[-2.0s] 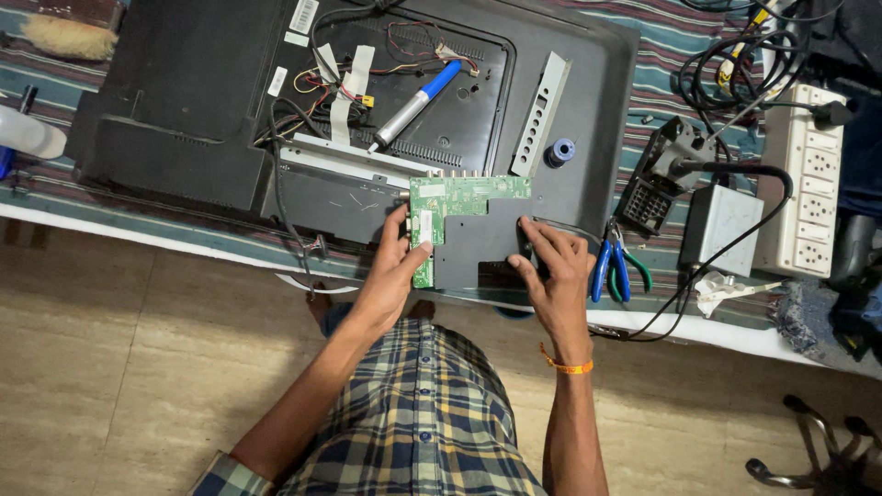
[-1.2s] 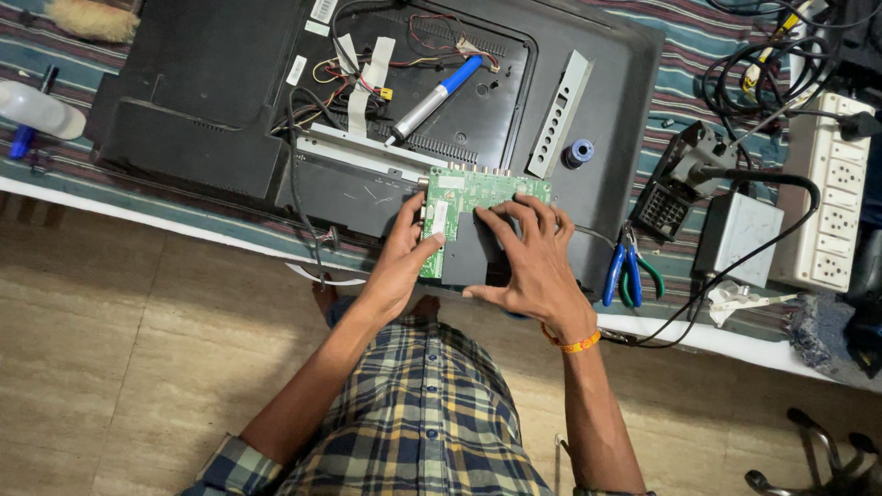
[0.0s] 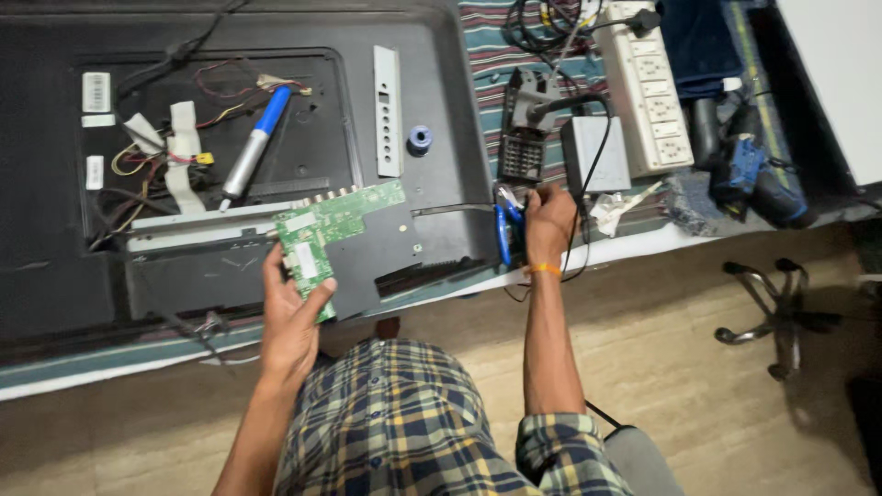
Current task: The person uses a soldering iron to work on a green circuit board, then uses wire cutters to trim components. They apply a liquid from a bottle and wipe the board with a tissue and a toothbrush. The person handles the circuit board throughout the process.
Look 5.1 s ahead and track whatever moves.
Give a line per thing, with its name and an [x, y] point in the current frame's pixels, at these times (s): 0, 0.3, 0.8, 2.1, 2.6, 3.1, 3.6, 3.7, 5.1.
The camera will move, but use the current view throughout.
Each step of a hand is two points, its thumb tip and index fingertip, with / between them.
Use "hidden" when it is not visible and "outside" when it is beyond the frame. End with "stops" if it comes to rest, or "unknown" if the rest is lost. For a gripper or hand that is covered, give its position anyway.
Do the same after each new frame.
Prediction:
green circuit board with black sheet: [345, 245] [359, 244] [364, 237] [366, 238] [365, 241] [355, 241] [342, 242] [342, 242] hidden
left hand: [333, 284]/[292, 239] [343, 280]/[303, 237] [343, 271]/[308, 233] [348, 271]/[313, 232] [344, 275]/[312, 238] [346, 283]/[303, 239] [339, 285]/[292, 237] [341, 286]/[295, 237] [127, 283]/[125, 268]
right hand: [535, 191]/[542, 190] [511, 199]/[512, 200] [346, 284]/[345, 276] [348, 307]/[345, 291] [343, 303]/[352, 303] [418, 262]/[414, 257] [616, 233]/[607, 229] [622, 230]/[616, 224] unknown

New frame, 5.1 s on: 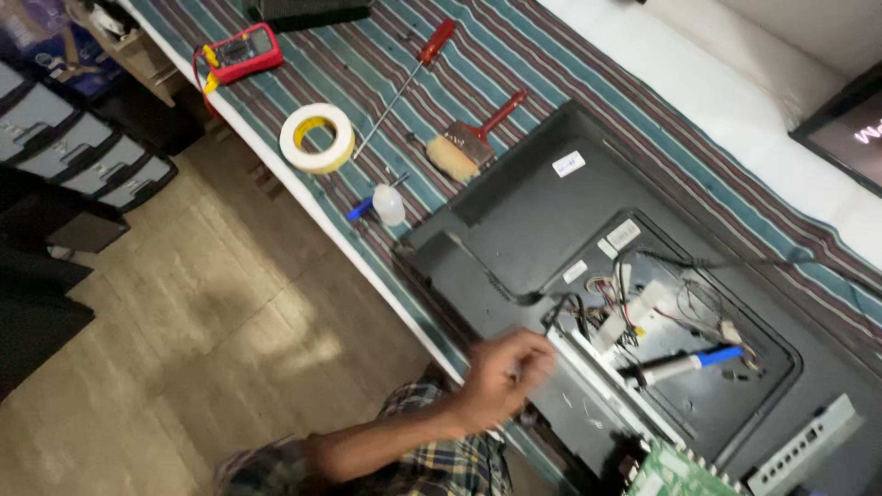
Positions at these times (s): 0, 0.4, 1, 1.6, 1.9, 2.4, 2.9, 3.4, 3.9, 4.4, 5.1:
green circuit board with black sheet: hidden hidden outside outside outside outside [645, 495] [642, 492] [644, 489] [637, 488] [629, 475]
left hand: [532, 359]/[530, 339] [365, 163]/[362, 153] unknown

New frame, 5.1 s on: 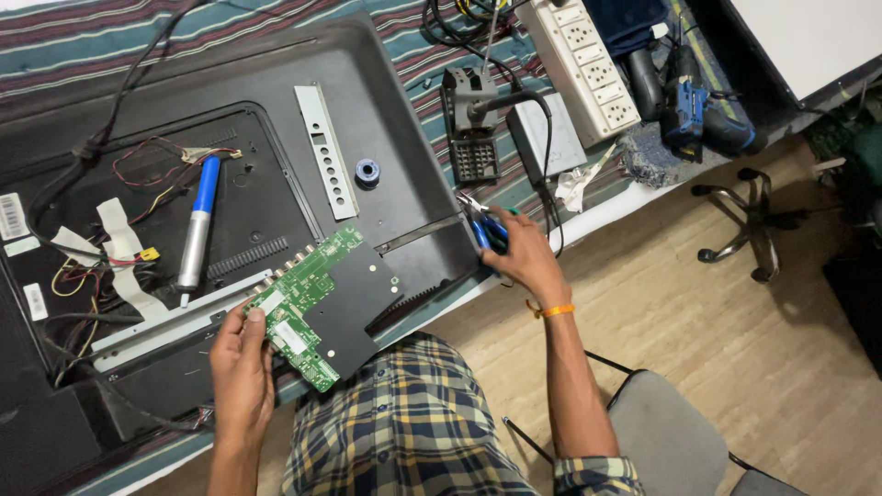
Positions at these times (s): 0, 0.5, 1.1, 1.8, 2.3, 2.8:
green circuit board with black sheet: [321, 303] [316, 306] [317, 306] [319, 311] [344, 293] [335, 295]
blue-handled wire cutters: [482, 227] [526, 209] [525, 218] stops
green-handled pliers: [496, 219] [497, 197] stops
black stand with soldering iron: [471, 125] [471, 125] [472, 110] [550, 100] [544, 108] [544, 108]
left hand: [255, 313]/[267, 297] [248, 309]/[262, 295] [246, 307]/[259, 295] [238, 313]/[256, 298] [260, 285]/[279, 272] [280, 281]/[292, 275]
right hand: [482, 249]/[493, 206] [498, 222]/[540, 196] [452, 155]/[503, 122] [514, 160]/[538, 145] [459, 174]/[461, 171] [351, 297]/[349, 289]

